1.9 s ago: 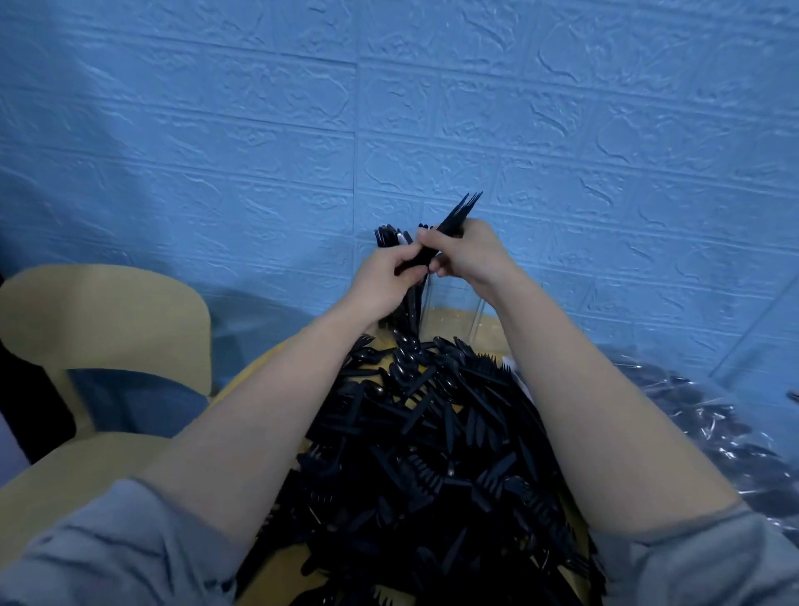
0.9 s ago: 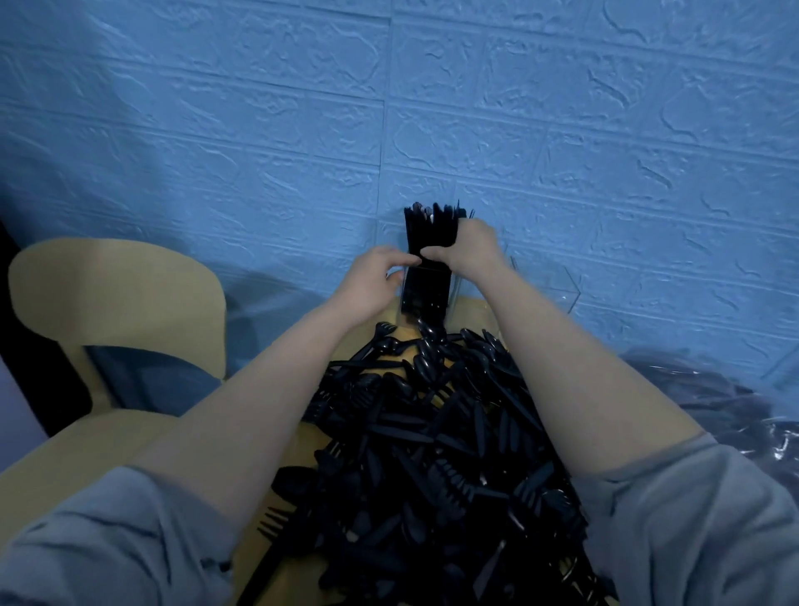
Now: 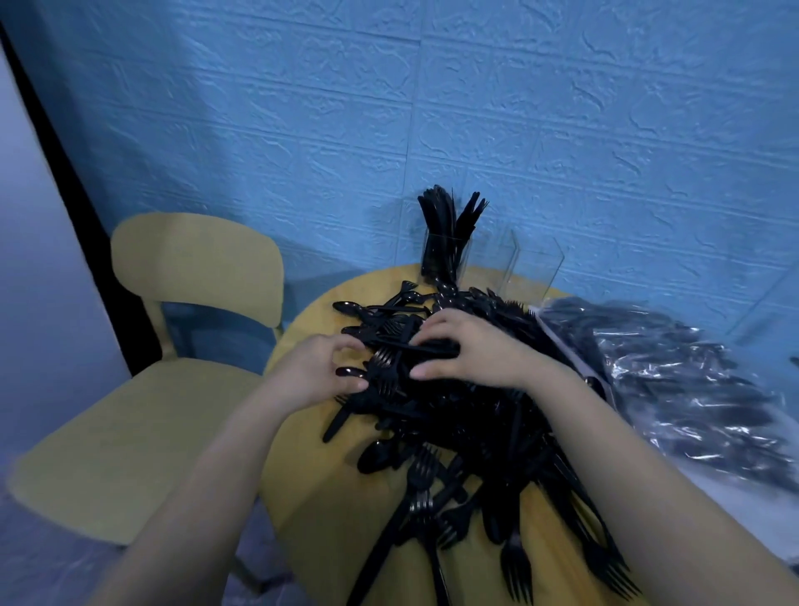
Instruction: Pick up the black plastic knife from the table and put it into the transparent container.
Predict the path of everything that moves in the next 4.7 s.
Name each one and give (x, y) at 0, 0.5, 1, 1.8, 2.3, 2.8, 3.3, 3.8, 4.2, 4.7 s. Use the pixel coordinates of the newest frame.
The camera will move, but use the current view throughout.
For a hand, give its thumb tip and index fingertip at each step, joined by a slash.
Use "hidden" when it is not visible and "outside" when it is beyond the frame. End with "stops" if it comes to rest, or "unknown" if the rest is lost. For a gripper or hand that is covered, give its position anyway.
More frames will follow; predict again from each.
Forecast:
bunch of black plastic knives: hidden hidden hidden hidden hidden (390, 303) (369, 336) (353, 370) stops
left hand: (368, 384)/(366, 348) (350, 390)/(356, 368) (365, 367)/(374, 341) (365, 366)/(375, 344) (378, 377)/(374, 365) (372, 303)/(367, 286) (370, 343)/(381, 329) (361, 378)/(360, 372) stops
right hand: (410, 375)/(405, 343) (445, 364)/(437, 345) (449, 351)/(450, 332) (378, 368)/(389, 351) (402, 370)/(394, 359) (400, 313)/(399, 311) (393, 330)/(392, 326) (404, 376)/(422, 365) (452, 337)/(456, 350) (479, 339)/(492, 326)

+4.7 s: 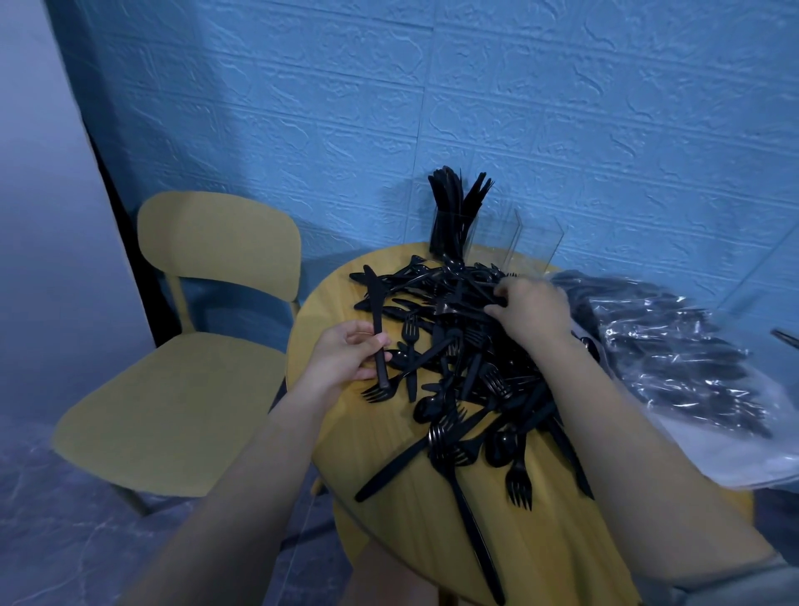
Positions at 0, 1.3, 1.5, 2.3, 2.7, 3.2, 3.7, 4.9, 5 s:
bunch of black plastic knives: (377, 326) (373, 323) (373, 323) (396, 297) (366, 319) (359, 319) (368, 320) (386, 316) (393, 317)
left hand: (384, 334)/(381, 326) (379, 330)/(378, 324) (380, 329)/(379, 324) (389, 314)/(399, 297) (368, 330)/(368, 314) (360, 332)/(354, 318) (370, 334)/(363, 319) (387, 337)/(385, 316) (395, 338)/(392, 316)
right hand: (486, 304)/(498, 293) (411, 306)/(420, 293) (422, 277)/(426, 270) (401, 251)/(403, 249) (402, 322)/(404, 299) (430, 315)/(420, 307) (442, 303)/(447, 284) (459, 271)/(448, 268) (455, 271)/(448, 273)

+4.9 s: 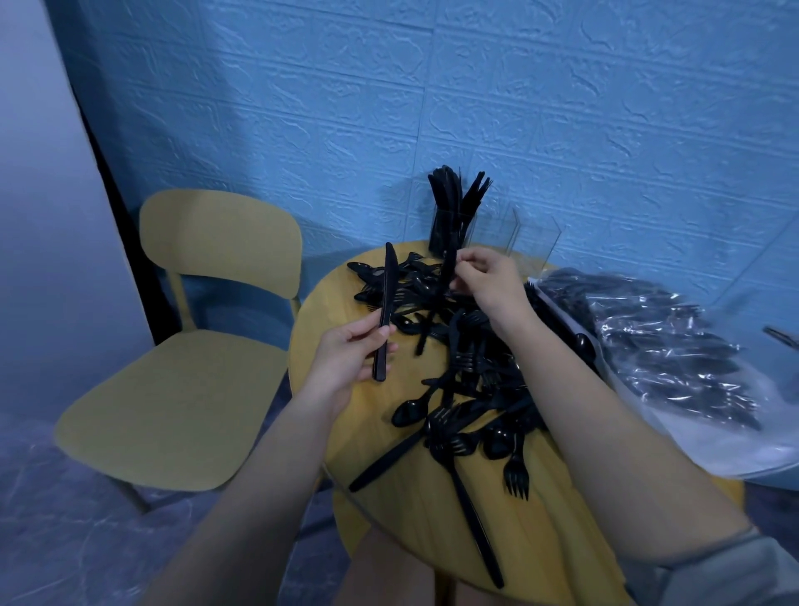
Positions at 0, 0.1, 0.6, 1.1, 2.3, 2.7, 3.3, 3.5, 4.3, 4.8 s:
bunch of black plastic knives: (387, 311) (393, 312) (435, 306) (431, 332) (393, 351) (395, 346) (421, 320) (443, 331) (381, 343) (392, 320)
left hand: (388, 331)/(385, 311) (396, 332)/(392, 311) (431, 329)/(430, 301) (429, 348)/(436, 328) (393, 365)/(390, 347) (396, 363)/(391, 347) (418, 338)/(420, 316) (435, 350)/(444, 327) (384, 361)/(379, 341) (387, 337)/(394, 316)
right hand: (458, 267)/(447, 264) (455, 267)/(447, 268) (453, 268)/(447, 268) (441, 273)/(447, 275) (427, 343)/(425, 329) (462, 275)/(462, 262) (487, 249)/(486, 244) (461, 277)/(465, 273) (451, 347)/(440, 342) (452, 297)/(433, 296)

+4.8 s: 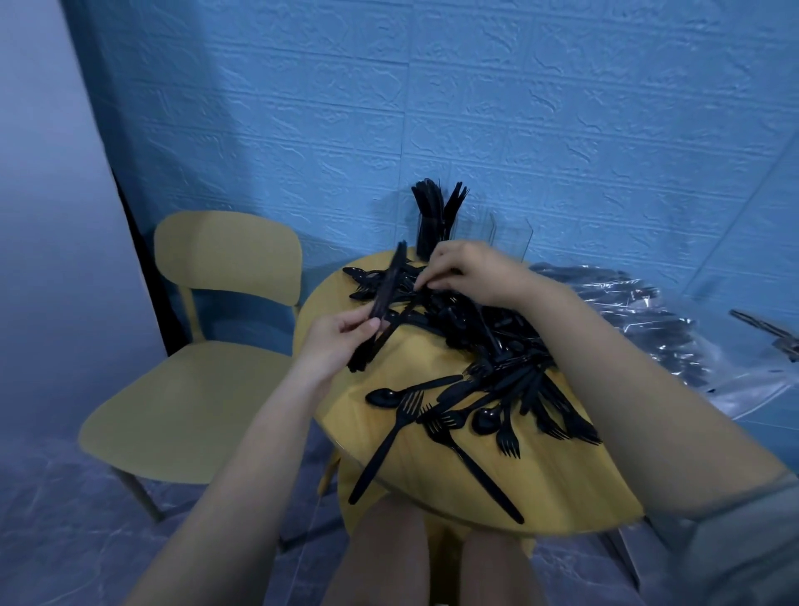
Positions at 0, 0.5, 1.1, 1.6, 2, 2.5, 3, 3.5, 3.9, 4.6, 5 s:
bunch of black plastic knives: (380, 306) (379, 321) (372, 323) (374, 323) (375, 324) (376, 323) (380, 322) (407, 317) (398, 312) (370, 318) (373, 322)
left hand: (375, 320)/(382, 303) (381, 335)/(383, 319) (373, 334)/(375, 321) (375, 335)/(375, 322) (376, 335)/(376, 320) (377, 333)/(374, 320) (382, 334)/(379, 321) (408, 332)/(407, 309) (411, 330)/(400, 295) (378, 330)/(373, 312) (382, 334)/(374, 316)
right hand: (429, 284)/(413, 284) (419, 279)/(419, 261) (406, 318)/(419, 308) (418, 321)/(424, 311) (421, 302)/(425, 299) (427, 263)/(427, 263) (464, 234)/(466, 231) (437, 279)/(443, 283) (405, 259)/(405, 271) (410, 315)/(425, 303) (425, 277)/(428, 285)

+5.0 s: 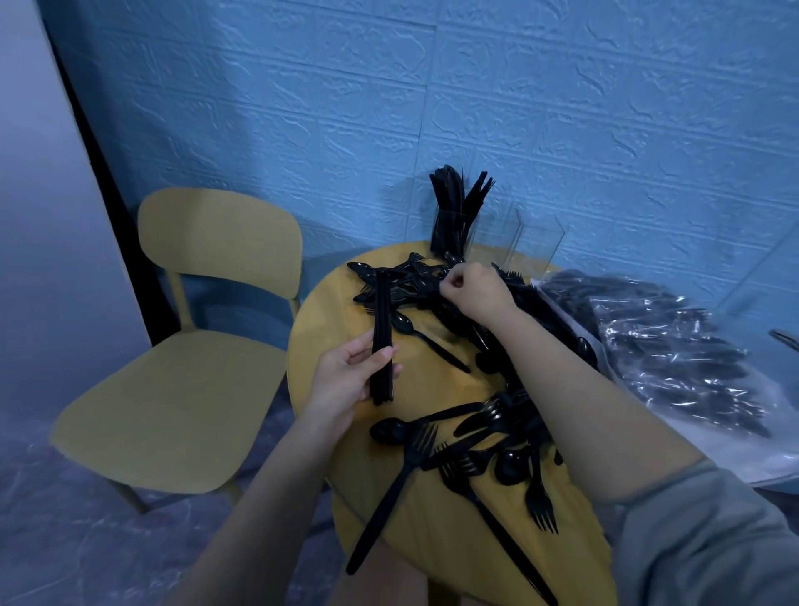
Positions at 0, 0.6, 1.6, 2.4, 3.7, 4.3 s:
bunch of black plastic knives: (382, 336) (404, 317) (388, 358) (421, 347) (389, 357) (411, 367)
black plastic fork: (395, 492) (395, 492) (395, 492) (395, 492) (409, 365) hidden
black plastic fork: (497, 529) (497, 529) (497, 529) (497, 529) (424, 383) hidden
left hand: (392, 351)/(383, 328) (409, 336)/(412, 306) (399, 368)/(389, 342) (425, 370)/(422, 333) (402, 372)/(389, 347) (421, 383)/(415, 355)
right hand: (443, 282)/(445, 291) (446, 261)/(441, 263) (450, 352)/(459, 344) (433, 322)/(439, 325) (425, 348)/(440, 329) (492, 371)/(483, 373)

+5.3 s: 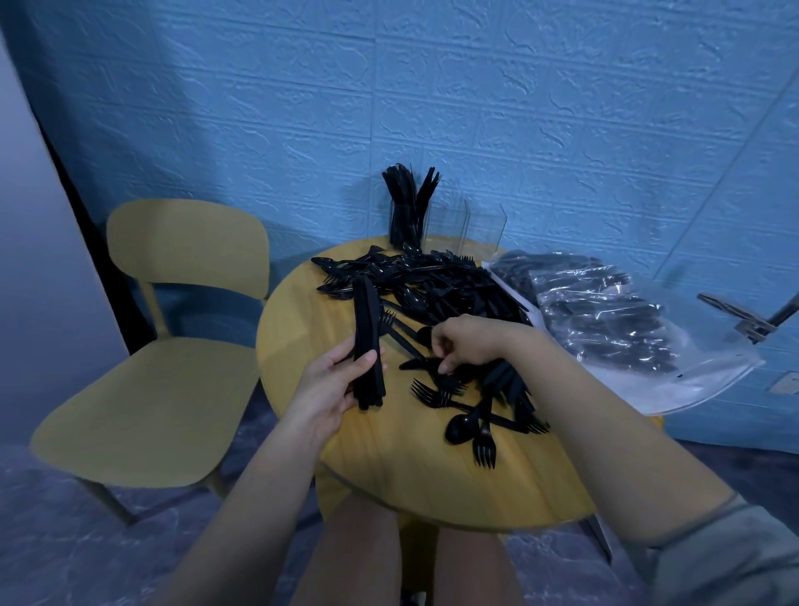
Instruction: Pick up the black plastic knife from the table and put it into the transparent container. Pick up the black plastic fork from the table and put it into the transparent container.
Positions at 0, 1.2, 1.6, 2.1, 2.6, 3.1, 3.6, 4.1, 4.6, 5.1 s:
bunch of black plastic knives: (367, 341) (422, 311) (425, 278) (441, 203) (442, 168) (417, 198) (406, 208) stops
left hand: (375, 355)/(370, 332) (431, 326)/(431, 293) (435, 286)/(438, 264) (426, 215)/(428, 211) (393, 220)/(405, 194) (391, 217)/(401, 200) (392, 221)/(400, 202) (469, 314)/(472, 294) (464, 332)/(470, 315) (463, 392)/(473, 367)
right hand: (437, 370)/(438, 358) (433, 284)/(434, 285) (430, 244)/(435, 249) (436, 181)/(444, 184) (442, 145)/(449, 147) (405, 189)/(428, 166) (411, 205)/(409, 181) (470, 250)/(459, 240) (521, 347)/(510, 337) (502, 380)/(495, 358)

